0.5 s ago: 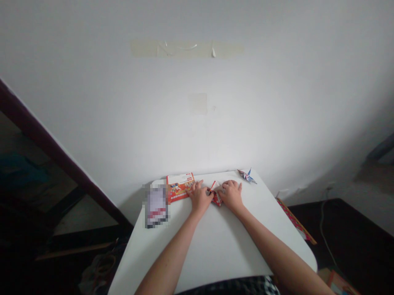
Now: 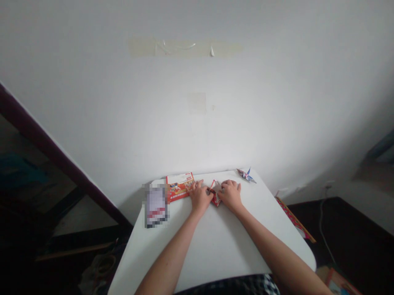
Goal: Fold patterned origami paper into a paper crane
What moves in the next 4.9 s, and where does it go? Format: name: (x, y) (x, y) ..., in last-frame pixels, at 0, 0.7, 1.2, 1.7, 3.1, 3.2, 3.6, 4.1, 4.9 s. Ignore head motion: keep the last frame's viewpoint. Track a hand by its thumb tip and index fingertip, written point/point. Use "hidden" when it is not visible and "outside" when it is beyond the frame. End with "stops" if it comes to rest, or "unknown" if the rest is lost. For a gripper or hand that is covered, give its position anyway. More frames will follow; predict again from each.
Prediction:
left hand: (210, 193)/(210, 191) (211, 193)/(210, 191) (210, 193)/(210, 192) (209, 193)/(210, 191) (210, 194)/(210, 192) (210, 195)/(210, 193) (214, 201)/(210, 192) (214, 202)/(210, 192) (215, 204)/(210, 194)

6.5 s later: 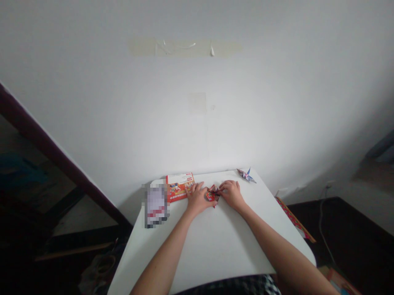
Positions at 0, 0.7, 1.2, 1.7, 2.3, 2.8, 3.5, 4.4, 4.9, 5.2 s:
left hand: (216, 204)/(210, 193) (210, 191)/(209, 192) (211, 192)/(211, 191) (211, 192)/(211, 193) (209, 190)/(210, 189) (208, 188)/(209, 189) (206, 187)/(207, 188) (212, 191)/(212, 192) (209, 189)/(210, 189) (204, 185)/(206, 186)

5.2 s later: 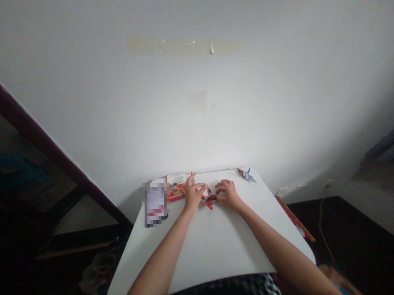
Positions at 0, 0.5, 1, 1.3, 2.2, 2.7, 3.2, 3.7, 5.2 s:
partly folded red and blue patterned origami paper: (209, 198) (210, 195) (214, 190) (214, 192) stops
left hand: (204, 184)/(206, 185) (204, 183)/(206, 180) (206, 193)/(208, 190) (208, 193)/(208, 191) (210, 194)/(208, 193) (208, 194)/(208, 193) (204, 193)/(208, 193) (209, 193)/(209, 194) (209, 193)/(207, 191)
right hand: (215, 196)/(216, 196) (217, 192)/(216, 193) (222, 188)/(221, 189) (221, 189)/(220, 190) (218, 192)/(218, 191) (219, 191)/(219, 191) (219, 191)/(218, 191) (219, 192)/(218, 191) (213, 196)/(218, 193)

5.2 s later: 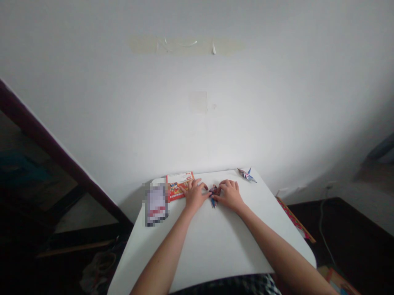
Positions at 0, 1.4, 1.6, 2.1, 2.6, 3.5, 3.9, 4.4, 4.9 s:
right hand: (213, 197)/(218, 193) (215, 197)/(217, 193) (217, 191)/(217, 189) (219, 188)/(217, 188) (220, 183)/(218, 188) (219, 190)/(218, 190) (219, 190)/(218, 190) stops

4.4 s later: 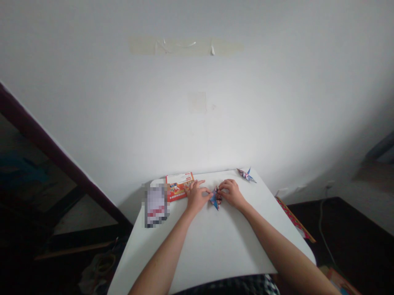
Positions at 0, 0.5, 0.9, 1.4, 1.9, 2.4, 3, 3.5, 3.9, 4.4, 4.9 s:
left hand: (211, 194)/(211, 195) (210, 195)/(210, 195) (210, 193)/(210, 194) (210, 191)/(211, 192) (210, 191)/(211, 191) (210, 191)/(211, 191) (209, 191)/(211, 193) (209, 188)/(209, 185) (210, 196)/(210, 191) stops

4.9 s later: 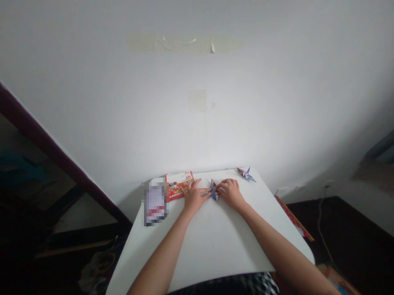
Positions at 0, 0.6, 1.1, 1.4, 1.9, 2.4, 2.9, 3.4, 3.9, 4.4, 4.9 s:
right hand: (218, 189)/(216, 188) (217, 193)/(215, 185) (217, 195)/(216, 185) (218, 190)/(215, 185) (217, 190)/(216, 185) (217, 194)/(216, 184) (214, 197)/(216, 184) (216, 194)/(217, 184) (218, 193)/(214, 190) stops

